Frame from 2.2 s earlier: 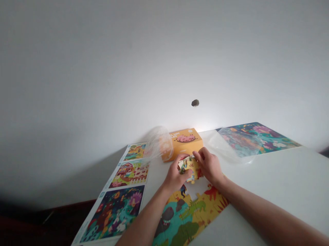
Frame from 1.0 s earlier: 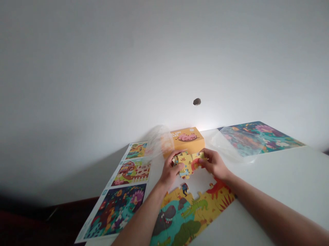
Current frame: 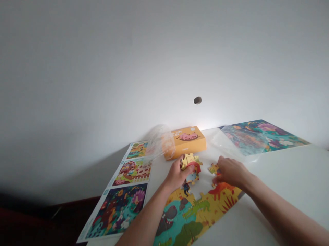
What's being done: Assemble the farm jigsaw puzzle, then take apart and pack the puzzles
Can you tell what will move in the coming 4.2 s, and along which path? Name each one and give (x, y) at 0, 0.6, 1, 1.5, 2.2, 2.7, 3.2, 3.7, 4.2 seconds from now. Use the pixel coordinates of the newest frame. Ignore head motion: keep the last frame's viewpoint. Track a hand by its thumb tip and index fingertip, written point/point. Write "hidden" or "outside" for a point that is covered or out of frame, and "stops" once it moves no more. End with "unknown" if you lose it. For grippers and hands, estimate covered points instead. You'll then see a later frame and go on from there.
stack of yellow and orange puzzle pieces: (190, 166) (188, 164) (188, 163) (189, 164) (184, 162) (188, 164) (187, 161) (187, 160) (192, 162)
yellow jungle animal puzzle: (189, 214) (187, 210) (184, 213) (183, 216) stops
left hand: (194, 167)/(190, 159) (191, 162)/(189, 156) (191, 161)/(190, 155) (191, 166)/(191, 160) (191, 164)/(188, 156) (190, 167)/(189, 159) (189, 164)/(186, 157) (186, 162)/(184, 151) (185, 162)/(183, 149)

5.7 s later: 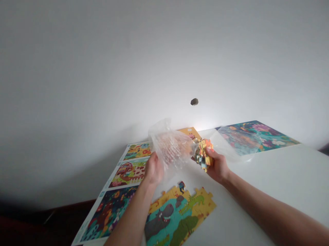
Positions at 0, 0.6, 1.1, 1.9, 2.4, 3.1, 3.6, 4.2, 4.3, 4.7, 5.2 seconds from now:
stack of yellow and orange puzzle pieces: (204, 153) (199, 158) (192, 185) (192, 167) (193, 164) (194, 156) (189, 155) (184, 155) (178, 153) (146, 151) (156, 152)
yellow jungle animal puzzle: (178, 216) (178, 216) (178, 216) (178, 216) (178, 216) (178, 216) (178, 216) (178, 216) (178, 216) (177, 215) (203, 184)
clear plastic bag: (171, 146) (165, 142) (171, 141) (171, 141) (172, 148) (188, 158) (203, 164) (197, 166) (194, 159) (154, 141) (161, 143)
left hand: (160, 150)/(163, 149) (154, 147)/(155, 147) (165, 152)/(156, 149) (178, 162)/(178, 156) (183, 166)/(185, 156) (206, 189)/(212, 174) (194, 175)/(191, 161) (186, 161)/(181, 153) (180, 158)/(175, 151) (145, 149)/(147, 147) (160, 148)/(146, 152)
right hand: (206, 149)/(200, 148) (203, 152)/(195, 152) (197, 190)/(185, 185) (192, 167)/(188, 149) (190, 166)/(187, 152) (193, 153)/(189, 153) unknown

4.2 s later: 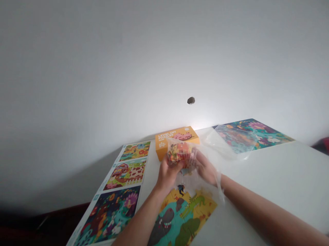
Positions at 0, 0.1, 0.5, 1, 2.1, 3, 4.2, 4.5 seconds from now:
stack of yellow and orange puzzle pieces: (181, 154) (174, 153) (142, 151) (153, 152) (157, 153) stops
yellow jungle animal puzzle: (178, 216) (178, 216) (172, 219) (199, 185) (200, 176) (197, 170) (194, 161) (194, 159)
clear plastic bag: (194, 166) (191, 159) (150, 142) (158, 142) (163, 144) stops
left hand: (183, 161)/(178, 153) (177, 158)/(172, 151) (141, 149)/(143, 148) (157, 148)/(143, 152) (190, 168)/(191, 160) (186, 161)/(188, 160) (188, 157)/(186, 155) (192, 161)/(189, 151)
right hand: (191, 156)/(183, 150) (192, 156)/(186, 149) (184, 215)/(170, 185) (201, 195)/(187, 166) (200, 161)/(193, 156) (203, 182)/(196, 167) (195, 165)/(198, 163) (195, 159)/(197, 158)

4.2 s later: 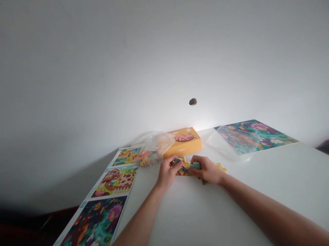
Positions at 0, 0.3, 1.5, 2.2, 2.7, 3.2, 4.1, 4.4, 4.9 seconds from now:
yellow jungle animal puzzle: (188, 168) (187, 166) (189, 163) (185, 164) (186, 163) (187, 164) (190, 165) (191, 164) (199, 152)
clear plastic bag: (155, 148) (155, 148) (155, 148) (155, 148) (155, 148) (155, 148) (155, 148) (155, 148) (164, 152)
left hand: (183, 161)/(182, 159) (187, 167)/(184, 155) (187, 166)/(186, 159) (188, 164)/(186, 158) (190, 167)/(188, 159) (186, 165)/(185, 161) (187, 163)/(189, 161) (164, 154)/(162, 149) (162, 158)/(165, 159)
right hand: (191, 170)/(194, 169) (191, 164)/(193, 163) (197, 152)/(200, 156) (202, 178)/(201, 163) (193, 175)/(193, 161) (206, 183)/(205, 167) (191, 167)/(195, 156) (192, 160)/(191, 155) (200, 149)/(197, 145)

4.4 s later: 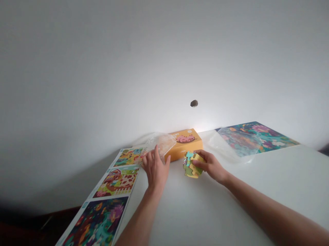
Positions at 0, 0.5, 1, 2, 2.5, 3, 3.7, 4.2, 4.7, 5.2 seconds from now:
yellow jungle animal puzzle: (193, 165) (201, 153) (197, 168) (216, 186) (194, 183) (186, 184) (186, 183) (181, 164) (183, 129) (184, 129)
clear plastic bag: (157, 148) (166, 153) (165, 162) (191, 185) (193, 186) (189, 187) (186, 183) (175, 160) (179, 126) (180, 122)
left hand: (166, 156)/(163, 150) (163, 159)/(166, 160) (168, 158)/(172, 157) (189, 174)/(194, 175) (187, 171)/(193, 168) (182, 164)/(184, 159) (175, 159)/(172, 165) (157, 152)/(155, 153) (170, 157)/(171, 161) (178, 160)/(177, 153)
right hand: (193, 162)/(192, 156) (201, 150)/(198, 146) (196, 161)/(190, 154) (207, 180)/(202, 181) (195, 170)/(188, 162) (189, 174)/(191, 173) (192, 166)/(190, 160) (189, 173)/(188, 158) (191, 123)/(194, 118) (231, 167)/(231, 153)

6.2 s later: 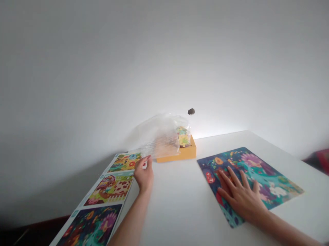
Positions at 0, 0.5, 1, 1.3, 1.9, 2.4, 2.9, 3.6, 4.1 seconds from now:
clear plastic bag: (155, 138) (185, 144) stops
dark blue forest animal puzzle: (249, 182) (203, 202) (196, 204) stops
left hand: (150, 158)/(150, 156) (162, 162)/(158, 159) (176, 173)/(168, 175) (176, 172)/(170, 174) (174, 167)/(168, 177) (184, 175)/(185, 177) (174, 167)/(177, 166) (175, 168)/(175, 169) (183, 184)/(182, 176)
right hand: (221, 189)/(220, 170) (177, 220)/(177, 197) (187, 185)/(189, 173) (183, 175)/(188, 170) (188, 163)/(189, 167) (188, 165)/(182, 166) (188, 171)/(193, 175) (188, 210)/(190, 194) (195, 200)/(196, 175)

